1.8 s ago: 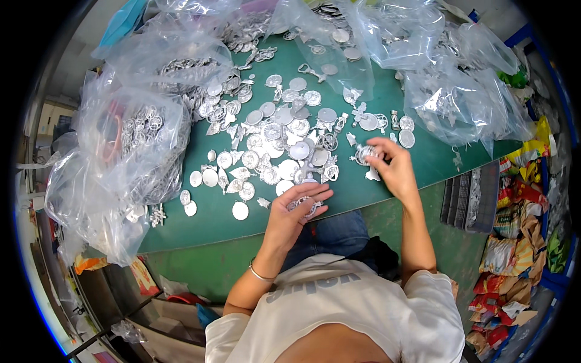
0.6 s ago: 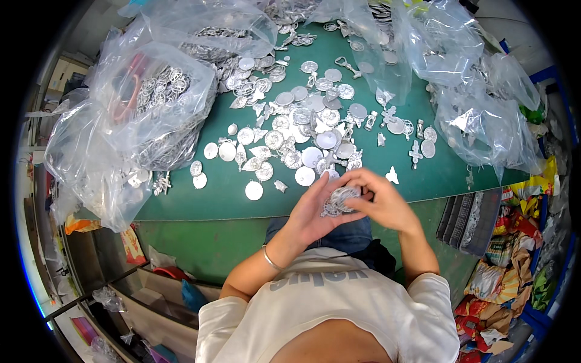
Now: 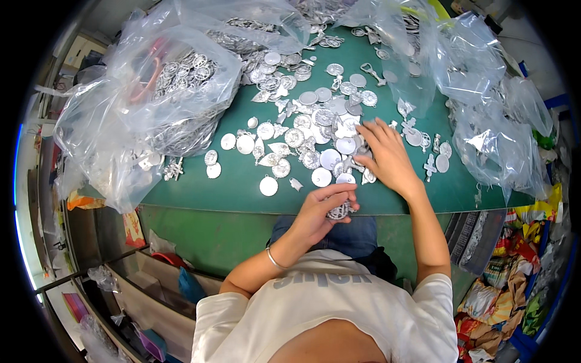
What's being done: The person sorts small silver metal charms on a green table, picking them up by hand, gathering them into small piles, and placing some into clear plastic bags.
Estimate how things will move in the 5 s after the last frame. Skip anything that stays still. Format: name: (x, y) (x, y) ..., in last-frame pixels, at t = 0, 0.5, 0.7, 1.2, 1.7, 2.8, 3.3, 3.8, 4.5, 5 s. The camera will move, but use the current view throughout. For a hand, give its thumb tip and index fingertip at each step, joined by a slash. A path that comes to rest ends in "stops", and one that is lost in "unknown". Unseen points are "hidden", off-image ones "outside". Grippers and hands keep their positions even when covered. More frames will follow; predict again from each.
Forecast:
bunch of silver openwork charms: (339, 211) hidden hidden hidden hidden (312, 210) (310, 220) (296, 216) (273, 185) hidden
left hand: (343, 193)/(353, 190) (309, 128)/(327, 110) (308, 136)/(325, 124) (282, 166)/(297, 150) (278, 144)/(292, 126) (317, 191)/(327, 188) (319, 203)/(328, 193) (300, 192)/(308, 188) (263, 157)/(280, 156) (144, 70)/(144, 62)
right hand: (361, 157)/(363, 129) (347, 136)/(335, 114) (372, 151)/(363, 133) (318, 139)/(311, 115) (332, 119)/(323, 107) (347, 145)/(337, 127) (328, 132)/(322, 126) (305, 152)/(308, 141) (319, 175)/(315, 168) (330, 186)/(326, 181)

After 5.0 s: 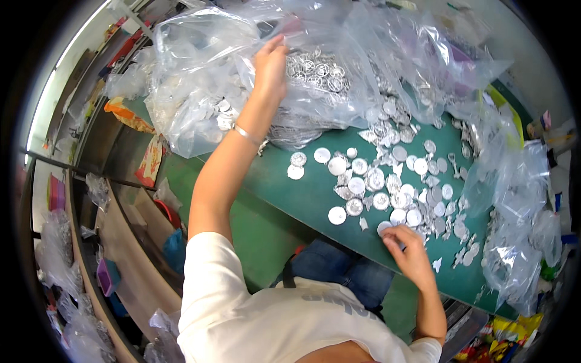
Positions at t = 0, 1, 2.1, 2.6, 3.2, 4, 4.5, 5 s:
stack of round silver medallions: hidden (360, 171) hidden hidden (366, 154) (369, 196) (374, 217) (396, 180)
handful of round silver medallions: hidden (398, 198) (406, 200) (436, 194) (434, 207) (431, 225) (446, 192) (450, 209)
left hand: (285, 44)/(287, 36) (364, 177)/(365, 170) (360, 187)/(378, 183) (361, 180)/(372, 177) (368, 157)/(367, 155) (366, 195)/(372, 190) (384, 204)/(394, 207) (416, 176)/(420, 162)
right hand: (389, 238)/(387, 232) (397, 206)/(405, 193) (402, 207)/(412, 196) (442, 193)/(442, 198) (407, 226)/(413, 210) (441, 211)/(429, 205) (438, 193)/(444, 187) (454, 198)/(447, 190)

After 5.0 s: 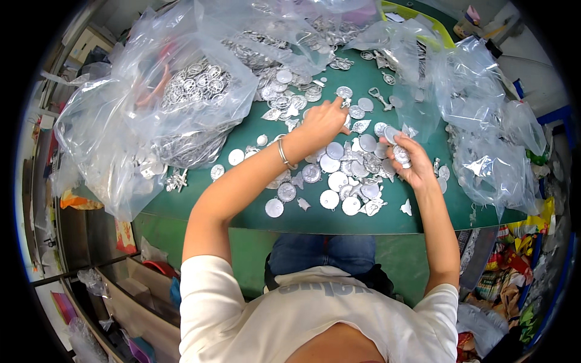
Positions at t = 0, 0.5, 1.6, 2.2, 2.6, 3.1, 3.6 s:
stack of round silver medallions: (321, 145) (328, 106) (377, 209) (358, 235) (357, 239) (349, 232) (330, 231)
handful of round silver medallions: (398, 147) (406, 137) (417, 212) hidden hidden hidden (414, 184)
left hand: (347, 130)/(345, 113) (330, 103)/(338, 105) (383, 206)/(393, 191) (370, 212)/(374, 216) (371, 218)/(379, 219) (360, 215)/(368, 218) (340, 210)/(349, 209)
right hand: (396, 134)/(386, 129) (401, 145)/(400, 132) (426, 204)/(415, 184) (420, 166)/(421, 154) (416, 168)/(423, 156) (377, 179)/(380, 167) (420, 166)/(417, 167)

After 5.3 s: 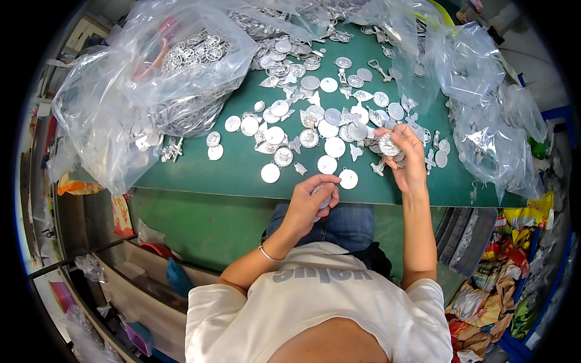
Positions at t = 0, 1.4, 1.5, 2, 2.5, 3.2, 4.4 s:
stack of round silver medallions: (321, 196) (338, 199) (339, 202) (363, 193) (347, 189) (131, 116) hidden
handful of round silver medallions: (391, 147) (358, 185) (355, 187) hidden hidden hidden hidden
left hand: (334, 187)/(340, 182) (338, 174)/(354, 172) (345, 174)/(361, 170) (351, 170)/(369, 165) (341, 164)/(353, 157) (123, 126)/(123, 117) (346, 160)/(356, 131)
right hand: (387, 134)/(385, 137) (368, 165)/(365, 155) (361, 186)/(356, 177) (362, 178)/(364, 162) (338, 195)/(335, 169) (322, 192)/(318, 188) (421, 160)/(435, 146)

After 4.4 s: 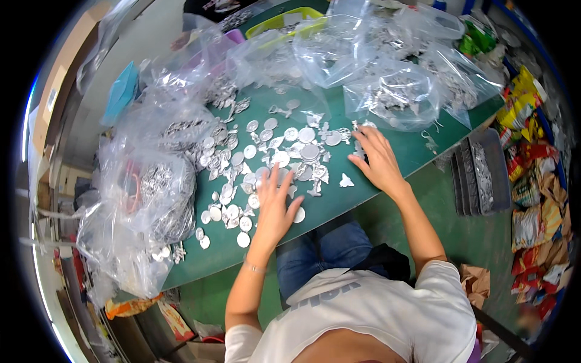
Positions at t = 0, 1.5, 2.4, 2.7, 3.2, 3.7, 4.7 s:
clear plastic bag with a few medallions: hidden (294, 51) (303, 17) (307, 6) outside (315, 1) (285, 31)
heap of mixed silver charms: hidden (286, 74) (292, 68) (303, 64) (302, 64) (302, 73) (283, 119)
left hand: (294, 198)/(286, 172) (276, 94)/(253, 76) (281, 78)/(274, 68) (303, 60)/(287, 50) (306, 67)/(296, 60) (323, 70)/(319, 53) (286, 139)/(295, 119)
right hand: (356, 155)/(359, 135) (298, 25)/outside outside outside outside outside outside

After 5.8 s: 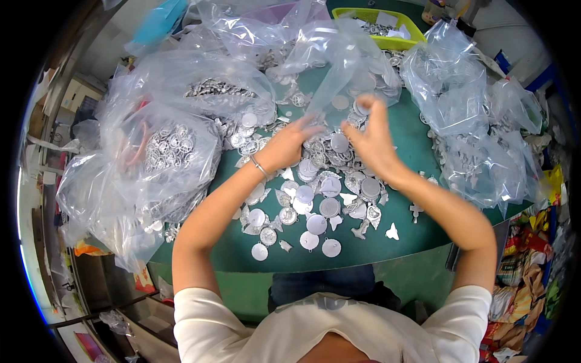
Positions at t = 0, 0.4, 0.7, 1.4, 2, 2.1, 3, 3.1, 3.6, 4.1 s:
heap of mixed silver charms: (331, 150) (313, 164) (314, 168) (319, 186) (307, 181) stops
small silver charm: hidden hidden hidden hidden hidden hidden (330, 167) (329, 168) (508, 175) (535, 121)
left hand: (297, 142)/(324, 130) (282, 171)/(304, 152) (270, 180)/(290, 160) (274, 201)/(294, 181) (254, 230)/(271, 214) (255, 235)/(272, 219) (260, 246)/(261, 230) (255, 247)/(253, 231) (250, 245)/(245, 231) (246, 243)/(246, 231)
right hand: (342, 119)/(360, 93) (328, 180)/(327, 153) (338, 213)/(329, 195) (363, 206)/(363, 183) (349, 233)/(346, 201) (352, 233)/(353, 203) (339, 183)/(335, 178) (337, 181)/(334, 176) (502, 173)/(502, 168) (534, 117)/(534, 117)

